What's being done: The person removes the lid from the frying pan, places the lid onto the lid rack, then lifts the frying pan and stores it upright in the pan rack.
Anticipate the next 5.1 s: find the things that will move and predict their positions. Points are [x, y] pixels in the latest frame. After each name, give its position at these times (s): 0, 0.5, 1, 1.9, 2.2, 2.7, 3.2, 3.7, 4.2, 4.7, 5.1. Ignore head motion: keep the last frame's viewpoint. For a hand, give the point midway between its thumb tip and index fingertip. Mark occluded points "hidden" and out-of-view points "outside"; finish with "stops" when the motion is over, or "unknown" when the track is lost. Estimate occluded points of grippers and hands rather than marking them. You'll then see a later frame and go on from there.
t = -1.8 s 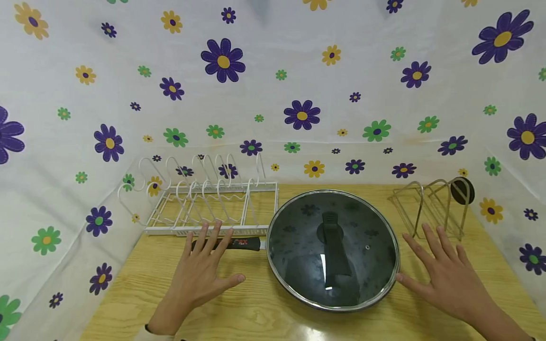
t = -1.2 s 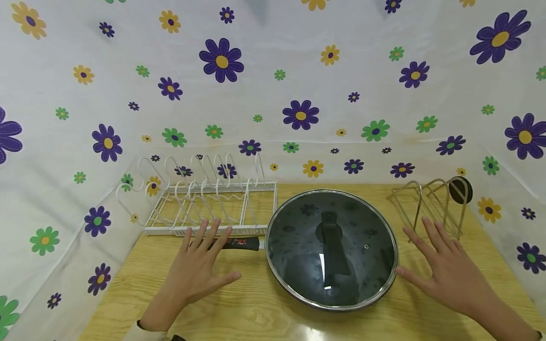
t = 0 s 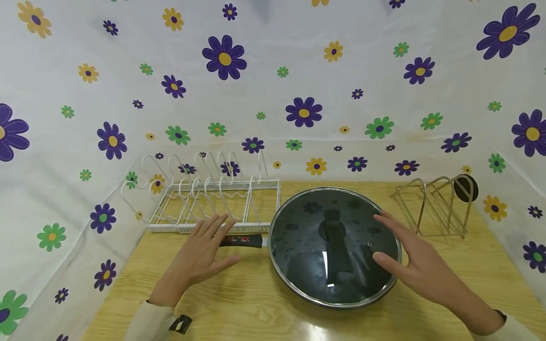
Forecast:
right hand: [359, 229] [349, 228] [342, 230] [334, 233] [332, 229] [329, 229] [319, 231] [315, 229] stops

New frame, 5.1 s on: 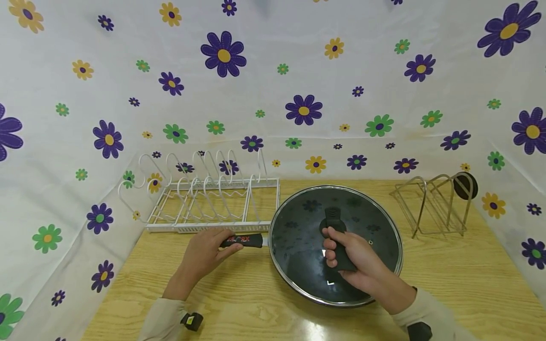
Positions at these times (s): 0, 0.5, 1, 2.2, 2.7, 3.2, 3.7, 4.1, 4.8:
glass lid with black handle: [336, 245] [336, 246] [336, 245] [335, 244] [340, 237] [350, 224] [367, 210] [380, 203] [399, 194]
left hand: [234, 238] [233, 238] [233, 238] [233, 239] [233, 238] [232, 238] [233, 238] [233, 238] [248, 219]
right hand: [315, 225] [315, 226] [314, 226] [315, 225] [321, 221] [326, 214] [339, 205] [348, 202] [363, 199]

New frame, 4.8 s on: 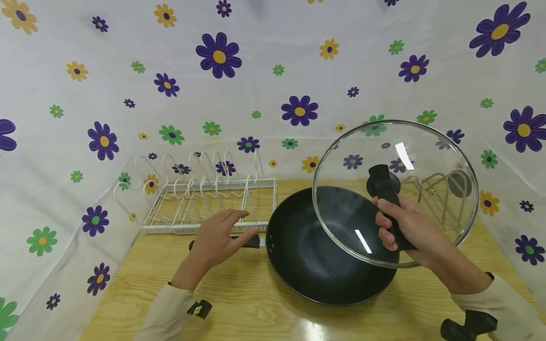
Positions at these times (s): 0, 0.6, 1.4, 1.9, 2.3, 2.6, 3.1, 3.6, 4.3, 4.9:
glass lid with black handle: [394, 193] [413, 183] [455, 165] [473, 158] [484, 152] [496, 148] [513, 143] [522, 142] [527, 146] [519, 148]
left hand: [245, 219] [283, 204] [325, 186] [338, 179] [347, 176] [356, 175] [367, 175] [378, 175] [390, 174] [394, 177]
right hand: [359, 198] [371, 194] [398, 186] [410, 183] [421, 180] [430, 178] [444, 175] [451, 175] [446, 179] [439, 178]

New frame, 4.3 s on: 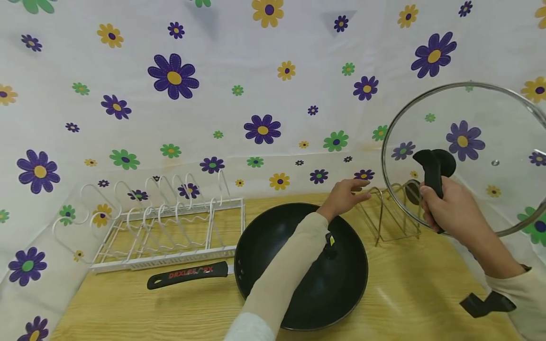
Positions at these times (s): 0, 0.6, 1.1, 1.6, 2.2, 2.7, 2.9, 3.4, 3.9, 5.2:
glass lid with black handle: [466, 159] [460, 161] [458, 165] [452, 168] [441, 171] [429, 175] [426, 177] [424, 180] [418, 184] [412, 185]
right hand: [403, 192] [396, 191] [393, 192] [390, 194] [383, 194] [377, 197] [375, 199] [373, 201] [372, 205] [367, 208]

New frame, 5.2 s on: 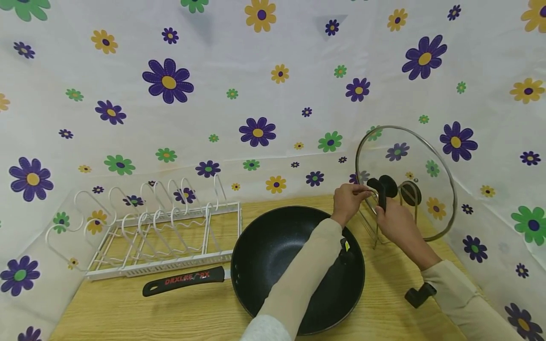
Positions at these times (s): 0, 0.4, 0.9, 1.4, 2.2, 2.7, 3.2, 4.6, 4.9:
left hand: [356, 190] [356, 190] [355, 190] [355, 190] [355, 191] [352, 190] [353, 190] [319, 191] [302, 194]

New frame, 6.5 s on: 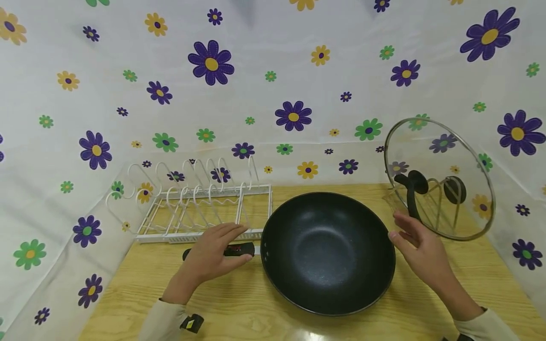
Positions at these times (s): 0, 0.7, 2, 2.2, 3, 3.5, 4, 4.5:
black frying pan: [328, 253] [328, 253] [327, 252] [327, 251] [327, 248] [325, 246] [325, 242] [326, 238]
left hand: [243, 237] [235, 241] [232, 249] [233, 250] [233, 255] [234, 258] [236, 260] [241, 260]
right hand: [376, 220] [367, 223] [366, 220] [365, 219] [360, 212] [358, 207] [354, 202] [353, 199]

